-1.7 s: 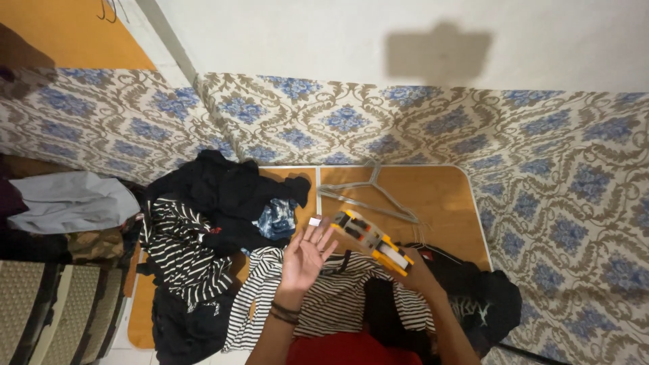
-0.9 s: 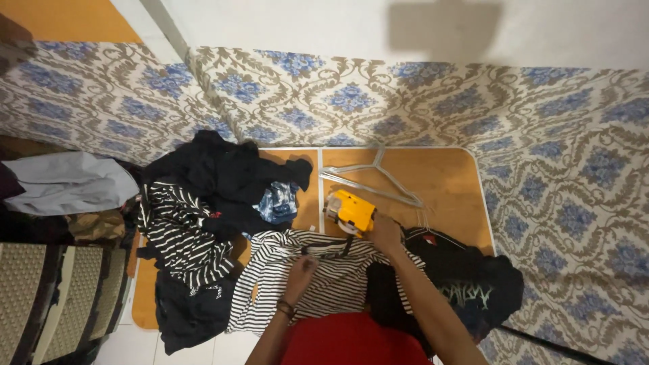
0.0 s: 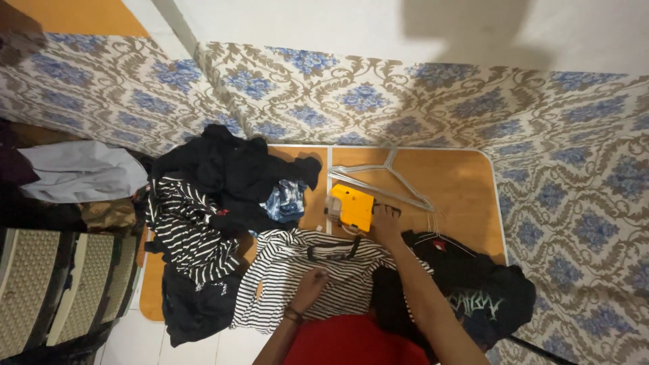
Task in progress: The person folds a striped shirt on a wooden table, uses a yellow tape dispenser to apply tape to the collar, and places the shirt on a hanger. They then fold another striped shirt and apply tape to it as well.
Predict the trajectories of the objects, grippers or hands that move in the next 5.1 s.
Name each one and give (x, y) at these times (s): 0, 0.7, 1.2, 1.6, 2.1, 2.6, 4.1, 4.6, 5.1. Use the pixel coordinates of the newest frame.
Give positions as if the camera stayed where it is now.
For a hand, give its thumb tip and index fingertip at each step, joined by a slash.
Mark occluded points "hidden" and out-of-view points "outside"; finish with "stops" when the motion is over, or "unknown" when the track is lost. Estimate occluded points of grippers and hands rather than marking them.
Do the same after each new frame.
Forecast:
small white sticker label: (323, 274) (334, 261) (336, 251) (340, 239) (346, 239) (353, 249) (340, 241) (339, 242) hidden
left hand: (327, 275)/(328, 274) (336, 264)/(335, 264) (338, 250)/(344, 252) (334, 241)/(346, 242) (337, 246)/(341, 237) (339, 259)/(334, 240) (338, 227)/(339, 226) (339, 228)/(338, 227) (344, 240)/(338, 228)
right hand: (374, 222)/(378, 209) (374, 222)/(377, 208) (367, 230)/(371, 215) (346, 239)/(345, 236) (351, 238)/(349, 234) (355, 251)/(354, 248) (344, 240)/(347, 235) (342, 241)/(349, 236) (348, 236)/(351, 235)

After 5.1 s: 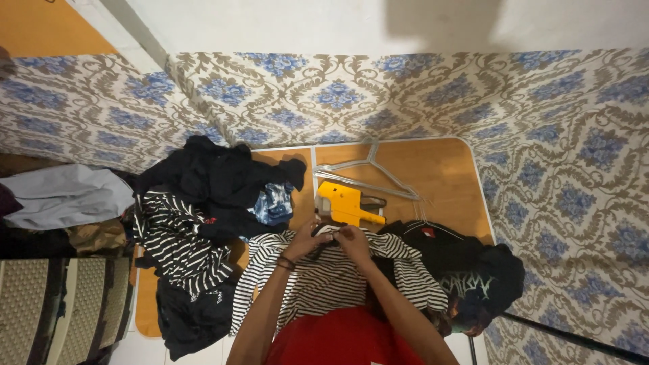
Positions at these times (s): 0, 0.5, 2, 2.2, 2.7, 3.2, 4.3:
white wire hanger: hidden hidden hidden hidden hidden (368, 174) (361, 191)
right hand: (335, 234)/(339, 232) (337, 238)/(338, 221) (334, 238)/(333, 221) (350, 214)/(349, 206) (377, 188)/(380, 179) (393, 186)/(395, 180) (387, 205)/(383, 201)

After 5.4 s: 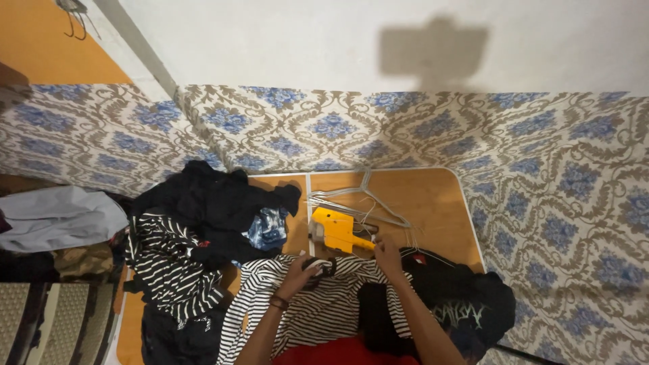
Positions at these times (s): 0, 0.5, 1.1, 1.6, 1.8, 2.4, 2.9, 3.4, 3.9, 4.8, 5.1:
white wire hanger: (353, 221) (355, 235) (357, 244) (361, 268) (361, 273) (343, 253) (328, 225) (326, 230) (340, 223) (342, 221) (349, 220)
left hand: (319, 267)/(319, 263) (326, 263)/(319, 254) (348, 237)/(349, 231) (345, 248)/(346, 235) (342, 241)/(345, 238) (337, 240)/(343, 234) (315, 229)/(321, 232) (306, 232)/(311, 231) (334, 248)/(336, 246) (309, 260)/(311, 245) (304, 267)/(313, 246)
right hand: (376, 244)/(377, 240) (368, 249)/(367, 249) (361, 255)/(364, 252) (371, 263)/(372, 264) (376, 267)/(373, 270) (338, 260)/(333, 253) (344, 218)/(348, 207) (349, 236)/(349, 239) (342, 229)/(331, 231) (347, 214)/(345, 214) (360, 205)/(361, 206)

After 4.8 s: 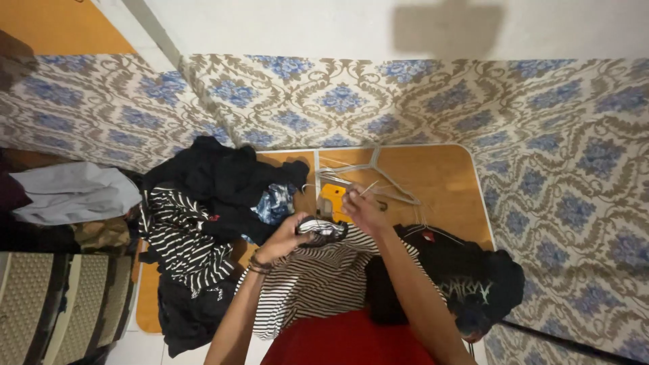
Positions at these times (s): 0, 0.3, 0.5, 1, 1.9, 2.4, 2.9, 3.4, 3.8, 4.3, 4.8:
white wire hanger: (347, 198) (353, 196) (355, 193) (372, 205) (351, 207) (356, 209) (345, 218) (345, 216) (346, 216) (350, 215) (337, 224)
left hand: (313, 236)/(315, 222) (307, 242)/(317, 222) (307, 242)/(317, 219) (295, 242)/(310, 213) (284, 237)/(299, 212) (274, 224)/(279, 210) (296, 215)/(302, 206) (296, 214)/(298, 204) (288, 235)/(305, 208) (299, 224)/(297, 205) (310, 225)/(313, 218)
right hand: (352, 191)/(349, 191) (365, 182)/(365, 182) (367, 180)/(370, 182) (384, 182)/(380, 180) (342, 205)/(337, 208) (349, 209)/(346, 212) (334, 227)/(331, 227) (332, 221)/(331, 217) (335, 222)/(332, 219) (339, 219)/(337, 216) (323, 231)/(320, 227)

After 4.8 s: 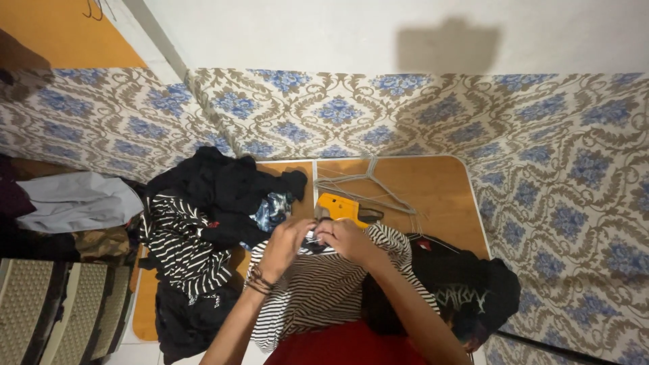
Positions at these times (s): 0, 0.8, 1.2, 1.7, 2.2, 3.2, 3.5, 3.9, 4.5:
thin-striped shirt with black collar: (322, 284) (318, 274) (317, 263) (322, 268) (325, 260) (332, 243) (335, 241) (335, 234) (330, 255)
white wire hanger: (335, 228) (347, 206) (351, 194) (332, 202) (332, 194) (305, 161) (305, 161) (309, 163) (319, 207)
left hand: (308, 228)/(311, 222) (281, 228)/(285, 201) (273, 213)/(267, 214) (301, 231)/(299, 223) (287, 223)/(290, 217) (257, 194)/(257, 189) (260, 195)/(261, 190) (266, 193)/(267, 191) (288, 229)/(288, 226)
right hand: (321, 235)/(318, 231) (334, 210)/(335, 215) (343, 192)/(342, 195) (324, 204)/(326, 206) (360, 204)/(362, 187) (410, 173)/(409, 163) (405, 182)/(405, 181) (397, 171)/(399, 159) (374, 215)/(374, 208)

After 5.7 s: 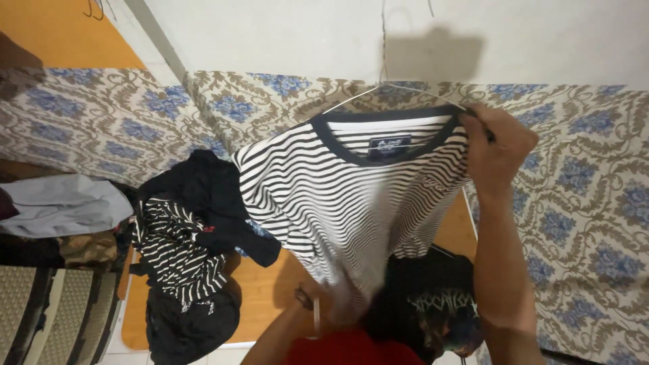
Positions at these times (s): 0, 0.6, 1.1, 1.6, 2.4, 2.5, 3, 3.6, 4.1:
thin-striped shirt with black collar: (357, 208) (412, 233) (435, 260) (413, 277) (410, 283) (411, 283) (459, 295) (483, 308) (426, 302)
white wire hanger: (383, 93) (436, 120) (454, 162) (434, 197) (414, 198) (416, 198) (491, 234) (501, 241) (429, 243)
left hand: (276, 224)/(290, 220) (267, 238)/(279, 235) (276, 252)/(284, 250) (322, 234)/(324, 234) (366, 208)/(365, 204) (367, 209)/(365, 205) (414, 232)/(412, 228) (437, 252)/(430, 258) (392, 255)/(387, 256)
right hand: (469, 112)/(470, 107) (500, 143)/(500, 138) (514, 187)/(514, 182) (479, 224)/(482, 221) (456, 224)/(459, 219) (457, 224)/(460, 219) (575, 265)/(576, 258) (581, 278)/(578, 272) (466, 260)/(470, 257)

